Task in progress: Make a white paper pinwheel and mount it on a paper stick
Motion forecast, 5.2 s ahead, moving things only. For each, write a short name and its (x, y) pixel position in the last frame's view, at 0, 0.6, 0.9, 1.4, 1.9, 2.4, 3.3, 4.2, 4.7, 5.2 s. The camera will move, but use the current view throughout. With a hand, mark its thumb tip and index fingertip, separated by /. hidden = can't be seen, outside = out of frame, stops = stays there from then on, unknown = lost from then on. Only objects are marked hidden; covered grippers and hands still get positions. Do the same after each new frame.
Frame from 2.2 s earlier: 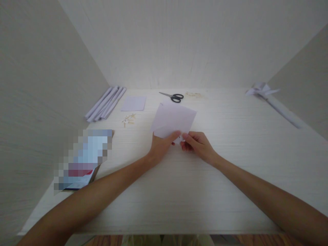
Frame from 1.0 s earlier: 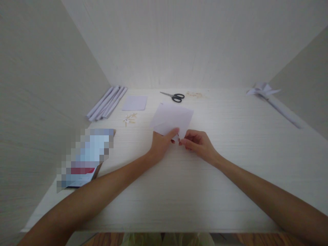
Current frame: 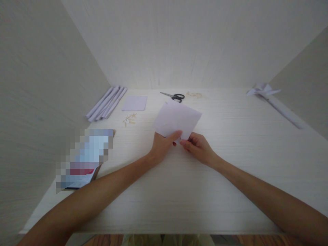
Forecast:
left hand: (182, 131)/(179, 131) (179, 127)/(174, 131) (171, 122)/(169, 129) (184, 135)/(181, 133) (180, 130)/(177, 129) (179, 129)/(178, 132) (179, 129)/(175, 129) (180, 129)/(178, 132) (179, 129)/(177, 134) (179, 128)/(177, 134)
right hand: (181, 140)/(183, 145) (180, 141)/(185, 147) (180, 140)/(186, 145) (194, 124)/(198, 128) (187, 130)/(188, 139) (182, 136)/(182, 143) (179, 146)/(180, 144) (177, 144)/(182, 145) (179, 140)/(180, 144) (180, 138)/(182, 144)

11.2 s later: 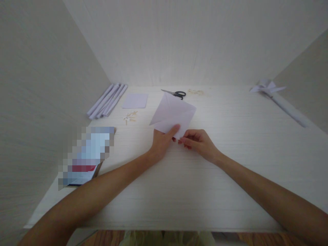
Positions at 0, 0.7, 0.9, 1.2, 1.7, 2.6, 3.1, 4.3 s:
white paper square with diagonal cuts: (173, 115) (174, 116) (182, 120) (181, 123) (184, 119) (173, 119) stops
left hand: (179, 125)/(176, 130) (181, 125)/(178, 133) (185, 129)/(182, 135) (177, 121)/(173, 124) (179, 125)/(178, 128) (182, 127)/(181, 136) (178, 125)/(175, 124) (181, 127)/(180, 132)
right hand: (180, 140)/(181, 143) (181, 139)/(182, 143) (178, 142)/(180, 148) (179, 140)/(181, 147) (191, 126)/(191, 132) (183, 131)/(185, 142) (181, 140)/(185, 140) (181, 133)/(185, 143)

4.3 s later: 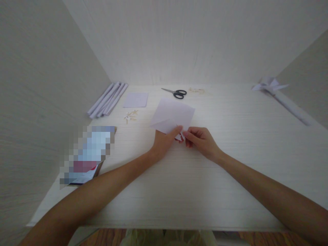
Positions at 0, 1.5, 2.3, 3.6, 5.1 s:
right hand: (182, 132)/(186, 142) (185, 140)/(185, 139) (182, 138)/(186, 138) (184, 139)/(186, 138) (183, 136)/(186, 140)

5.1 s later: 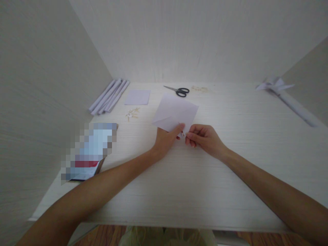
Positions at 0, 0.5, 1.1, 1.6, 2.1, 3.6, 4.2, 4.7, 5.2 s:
white paper square with diagonal cuts: (175, 114) (176, 114) (175, 114) (175, 114) (176, 114) (172, 114) (180, 119) (183, 121) (184, 121)
left hand: (184, 124)/(181, 130) (184, 123)/(182, 127) (184, 123)/(181, 126) (184, 123)/(182, 129) (184, 124)/(182, 127) (182, 121)/(178, 124) (180, 120)/(178, 116) (183, 124)/(181, 123) (185, 125)/(182, 125)
right hand: (186, 135)/(189, 139) (183, 136)/(188, 138) (184, 141)/(190, 137) (185, 133)/(188, 140) (185, 133)/(188, 140) (193, 128)/(196, 128) (191, 135)/(187, 136) (188, 129)/(189, 131) (189, 125)/(191, 129)

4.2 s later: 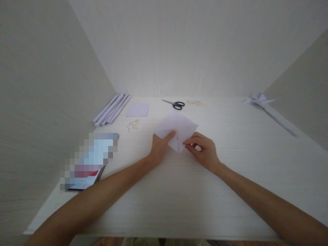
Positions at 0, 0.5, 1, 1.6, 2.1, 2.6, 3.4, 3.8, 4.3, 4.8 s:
white paper square with diagonal cuts: (176, 130) (178, 132) (179, 132) (179, 132) (179, 131) (180, 132) (181, 136) (183, 143) stops
left hand: (175, 131)/(174, 127) (178, 134)/(177, 134) (180, 135)/(178, 136) stops
right hand: (186, 144)/(182, 146) (182, 139)/(184, 141) (184, 136)/(185, 139) (184, 135)/(185, 139) (183, 135)/(187, 137) (184, 136)/(193, 135) (186, 138)/(194, 130) (188, 144)/(190, 126) (187, 144)/(189, 127) (187, 144)/(188, 125)

